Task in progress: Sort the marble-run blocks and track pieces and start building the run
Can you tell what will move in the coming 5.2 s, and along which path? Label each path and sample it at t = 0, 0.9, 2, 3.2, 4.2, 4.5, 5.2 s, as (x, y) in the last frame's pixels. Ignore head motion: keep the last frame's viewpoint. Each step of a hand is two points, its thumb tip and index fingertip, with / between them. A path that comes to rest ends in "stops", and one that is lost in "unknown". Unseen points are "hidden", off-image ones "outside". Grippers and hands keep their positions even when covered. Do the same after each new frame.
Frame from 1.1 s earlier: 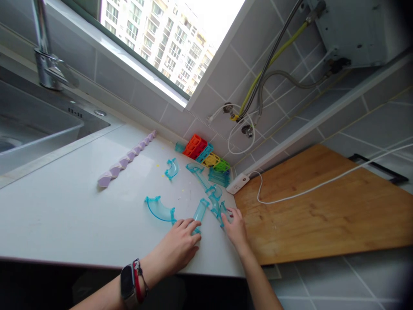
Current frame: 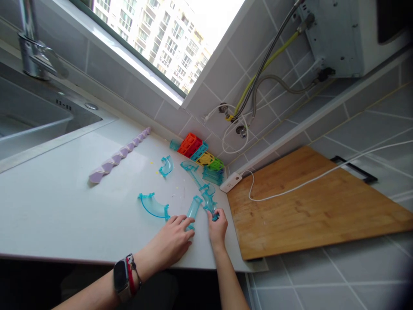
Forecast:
clear teal curved track piece: (211, 208) (213, 238) (208, 180) (198, 190) (197, 194) (197, 193) (197, 188)
clear teal curved track piece: hidden hidden (185, 184) (170, 188) (180, 186) (182, 186) (187, 185)
long teal straight track: (193, 210) (189, 214) (168, 224) stops
left hand: (189, 241)/(191, 239) (194, 238)/(209, 229) (190, 178)/(189, 174) (172, 171)/(175, 173) (182, 176)/(181, 172) (184, 177)/(183, 175) (190, 184)/(187, 171)
right hand: (209, 211)/(213, 216) (209, 239)/(210, 245) (201, 187)/(199, 179) (188, 194)/(188, 182) (184, 206)/(189, 188) stops

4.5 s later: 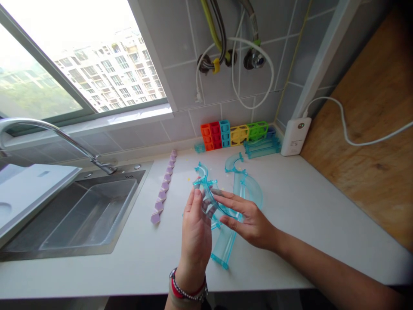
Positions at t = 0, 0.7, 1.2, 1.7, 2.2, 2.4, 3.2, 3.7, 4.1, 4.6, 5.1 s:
clear teal curved track piece: (221, 203) (217, 198) (214, 197) (213, 198) (213, 197) (212, 199) (213, 200) (212, 204) (211, 211) (201, 209) (211, 198)
clear teal curved track piece: (206, 198) (210, 195) (210, 198) (209, 199) (209, 198) (208, 199) (209, 200) (209, 205) (208, 211) (202, 204) (211, 204)
left hand: (201, 189)/(203, 184) (209, 195)/(202, 179) (213, 198)/(205, 182) (214, 199)/(208, 185) (214, 200)/(210, 186) (212, 199)/(205, 182) (213, 199)/(210, 188) (210, 199)/(207, 188) (210, 198)/(207, 193) (178, 193)/(185, 188) (190, 192)/(193, 185)
right hand: (221, 222)/(213, 197) (223, 219)/(216, 194) (223, 220)/(221, 204) (223, 221)/(220, 205) (223, 223)/(221, 209) (223, 224)/(221, 210) (224, 228)/(223, 216) (220, 234)/(216, 214) (221, 242)/(216, 220) (230, 232)/(221, 202) (233, 208)/(225, 189)

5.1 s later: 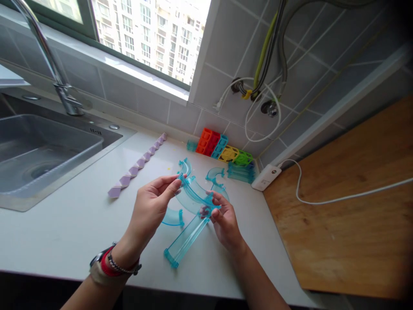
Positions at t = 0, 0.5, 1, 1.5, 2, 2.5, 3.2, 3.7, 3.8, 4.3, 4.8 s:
clear teal curved track piece: (196, 195) (193, 196) (201, 193) (204, 186) (226, 156) (216, 159) stops
clear teal curved track piece: (193, 201) (191, 201) (199, 197) (202, 189) (227, 158) (216, 161) stops
left hand: (182, 181)/(182, 176) (180, 179)/(180, 179) (188, 189)/(190, 181) (183, 197)/(191, 180) (180, 187)/(187, 187) (181, 186)/(187, 187) (180, 186)/(186, 187) stops
right hand: (213, 211)/(207, 193) (215, 215)/(207, 195) (217, 197)/(213, 188) (213, 197)/(207, 177) (230, 161)/(227, 153) (222, 160)/(219, 153) (225, 163)/(223, 153) (227, 164)/(222, 157) (225, 164)/(221, 158) (225, 162)/(222, 163) (232, 173)/(232, 170)

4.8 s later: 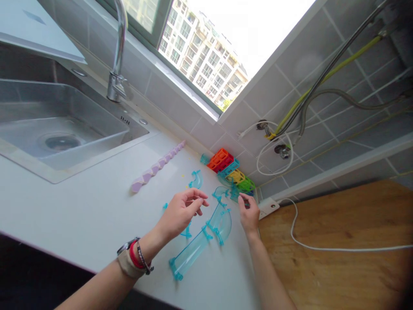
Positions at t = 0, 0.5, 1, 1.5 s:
clear teal curved track piece: (223, 226) (227, 232) (243, 234) (249, 232)
left hand: (205, 200)/(207, 200) (213, 202)/(213, 201) (193, 223)/(199, 200) (178, 219)/(185, 213)
right hand: (241, 197)/(239, 194) (222, 221)/(229, 212) (241, 221)/(239, 215) (246, 220)/(244, 216)

